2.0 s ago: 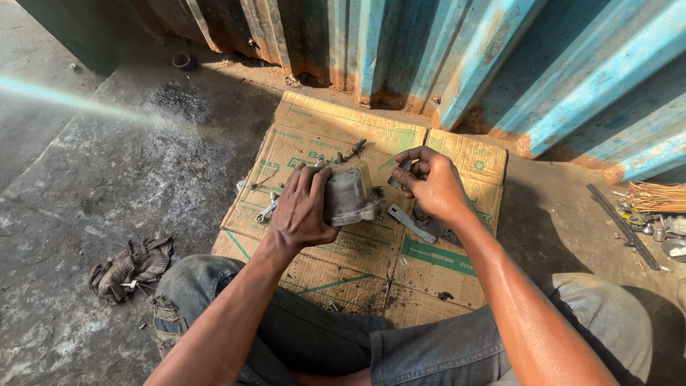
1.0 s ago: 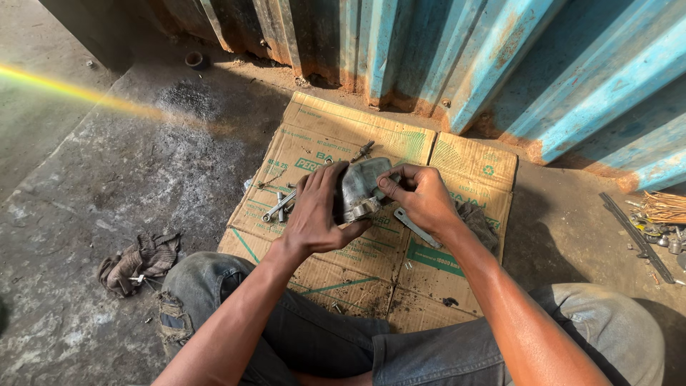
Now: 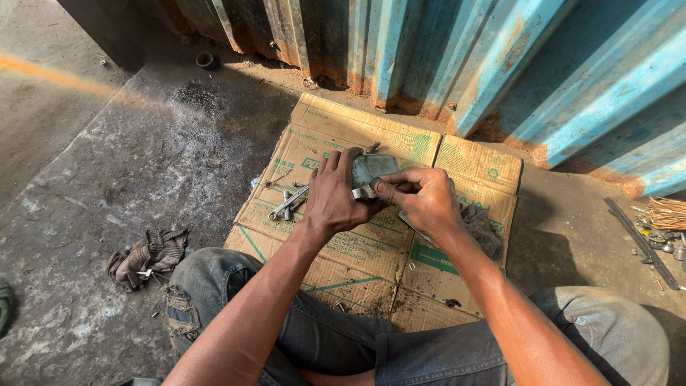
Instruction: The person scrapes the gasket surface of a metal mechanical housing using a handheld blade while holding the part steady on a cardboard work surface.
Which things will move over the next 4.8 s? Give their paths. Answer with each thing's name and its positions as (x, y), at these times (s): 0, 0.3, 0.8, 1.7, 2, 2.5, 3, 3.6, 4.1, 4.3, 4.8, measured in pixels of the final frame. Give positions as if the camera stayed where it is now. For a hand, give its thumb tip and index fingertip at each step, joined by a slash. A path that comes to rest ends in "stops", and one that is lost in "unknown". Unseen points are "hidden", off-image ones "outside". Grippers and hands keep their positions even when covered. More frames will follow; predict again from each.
small dark scraping piece: (376, 186) (370, 181) (373, 180) (373, 176) (374, 170) (373, 172) (375, 175) (368, 170) (371, 170) (371, 173) (393, 158)
left hand: (390, 202)/(357, 151) (383, 201)/(355, 149) (385, 202)/(357, 151) (388, 200)/(364, 151) (389, 202)/(361, 150) (390, 199)/(364, 150) (390, 195)/(362, 150) (381, 191)/(350, 147) (382, 197)/(360, 151) (383, 191)/(350, 148) (394, 199)/(360, 152)
right hand: (379, 190)/(383, 183) (374, 186)/(379, 182) (375, 182)/(379, 181) (376, 179)/(380, 177) (378, 174)/(384, 173) (377, 176)/(383, 173) (378, 178)/(384, 175) (372, 173)/(377, 172) (375, 173)/(380, 173) (373, 177)/(381, 175) (395, 161)/(397, 163)

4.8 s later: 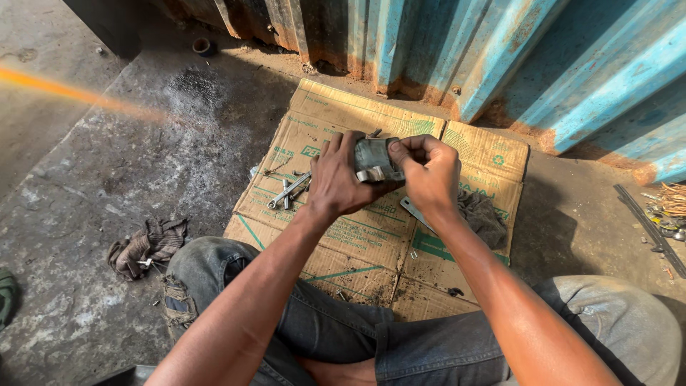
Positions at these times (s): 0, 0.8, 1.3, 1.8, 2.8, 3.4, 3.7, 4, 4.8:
small dark scraping piece: (392, 144) hidden hidden hidden (416, 158) hidden hidden hidden hidden
left hand: (394, 185)/(359, 138) (382, 177)/(359, 137) (391, 176)/(363, 139) (383, 180)/(360, 139) (398, 185)/(357, 144) (387, 192)/(364, 144) stops
right hand: (394, 147)/(397, 149) (385, 162)/(389, 174) (391, 159)/(393, 181) (397, 160)/(396, 183) (425, 137)/(428, 165) (404, 161)/(414, 189) (401, 161)/(412, 182) (402, 157)/(413, 178) (404, 163)/(409, 177)

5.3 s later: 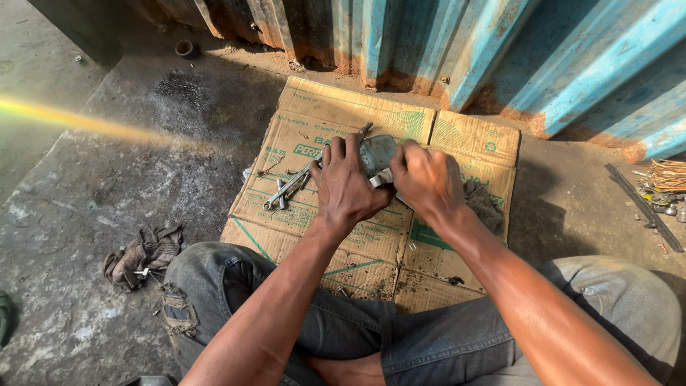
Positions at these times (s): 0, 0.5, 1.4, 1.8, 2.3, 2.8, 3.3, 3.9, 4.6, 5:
right hand: (399, 151)/(403, 164) (415, 134)/(419, 156) (408, 143)/(410, 147) (389, 157)/(397, 166) (409, 132)/(419, 147) (404, 142)/(405, 148) (402, 149)/(400, 156) (401, 151)/(403, 160) (413, 143)/(416, 151) (425, 127)/(423, 144)

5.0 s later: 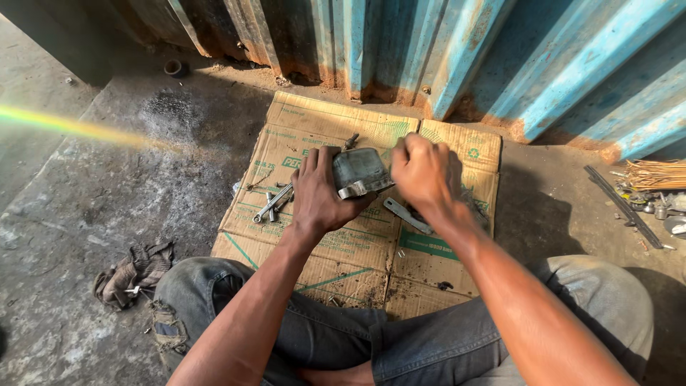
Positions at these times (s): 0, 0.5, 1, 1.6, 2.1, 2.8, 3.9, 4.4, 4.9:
grey metal housing cover: (359, 173) (359, 179) (356, 178) (360, 179) (351, 182) (349, 179) (351, 187) (332, 178) (340, 176)
small dark scraping piece: hidden hidden hidden hidden (384, 218) (384, 218) (384, 218) (383, 217) (389, 158)
dark grey crumpled rag: (467, 211) (467, 211) (467, 211) (467, 211) (437, 214) (347, 193) (413, 163) (438, 199) (438, 199)
left hand: (376, 198)/(335, 153) (377, 204)/(340, 158) (357, 204)/(339, 157) (365, 204)/(343, 156) (360, 217)/(334, 156) (365, 216)/(339, 154) (361, 225)/(337, 158) (341, 207)/(309, 158) (347, 206)/(311, 157)
right hand: (400, 142)/(400, 158) (390, 156)/(394, 169) (367, 173)/(374, 184) (374, 168)/(380, 185) (403, 188)/(430, 188) (351, 212)/(339, 183) (399, 142)/(396, 140) (395, 223)/(385, 205) (389, 168)/(391, 157)

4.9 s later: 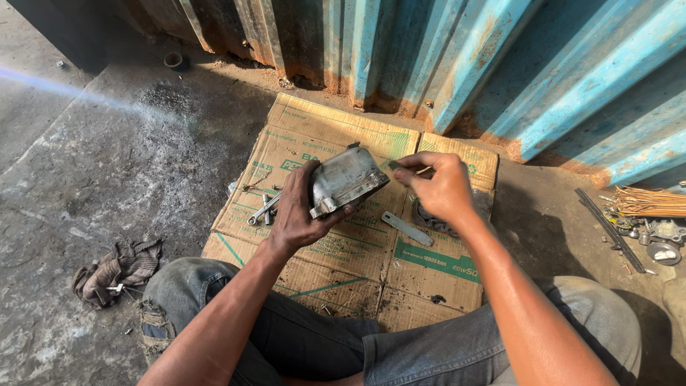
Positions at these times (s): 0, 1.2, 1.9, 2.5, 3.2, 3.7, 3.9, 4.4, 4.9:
grey metal housing cover: (346, 181) (349, 180) (348, 182) (348, 180) (352, 206) (348, 214) (349, 214) (350, 209) (348, 206)
small dark scraping piece: (397, 167) (325, 205) (325, 203) (325, 204) (352, 182) (331, 192) (338, 185) (342, 179) (346, 187)
left hand: (351, 212)/(319, 160) (330, 214)/(320, 162) (330, 214)/(320, 162) (328, 216)/(317, 164) (336, 234)/(325, 174) (333, 246)/(331, 187) (334, 246)/(330, 187) (335, 241)/(331, 183) (336, 236)/(329, 179)
right hand: (396, 177)/(398, 166) (330, 213)/(332, 203) (331, 204)/(337, 203) (330, 207)/(338, 208) (359, 184)/(363, 175) (342, 197)/(343, 193) (339, 195)/(344, 194) (340, 189)/(344, 195) (343, 191)/(347, 188)

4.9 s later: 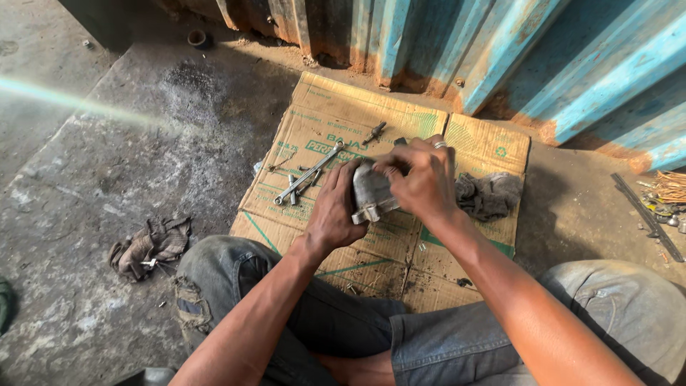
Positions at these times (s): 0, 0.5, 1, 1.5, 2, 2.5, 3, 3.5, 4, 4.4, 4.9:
grey metal housing cover: (377, 188) (379, 183) (377, 182) (376, 177) (373, 174) (374, 180) (375, 181) (377, 177) stops
small dark scraping piece: (376, 168) (362, 161) (371, 168) hidden hidden hidden hidden hidden hidden hidden hidden
left hand: (364, 218)/(358, 159) (362, 212)/(355, 154) (358, 211)/(356, 153) (358, 206)/(354, 151) (370, 198)/(348, 149) (359, 206)/(350, 156) stops
right hand: (372, 172)/(376, 169) (371, 169)/(376, 148) (370, 174)/(367, 149) (361, 192)/(363, 156) (351, 203)/(363, 153) (362, 173)/(353, 149) (355, 179)/(359, 145) (346, 193)/(361, 143) (350, 200)/(363, 149) (353, 205)/(362, 155) (352, 203)/(362, 158)

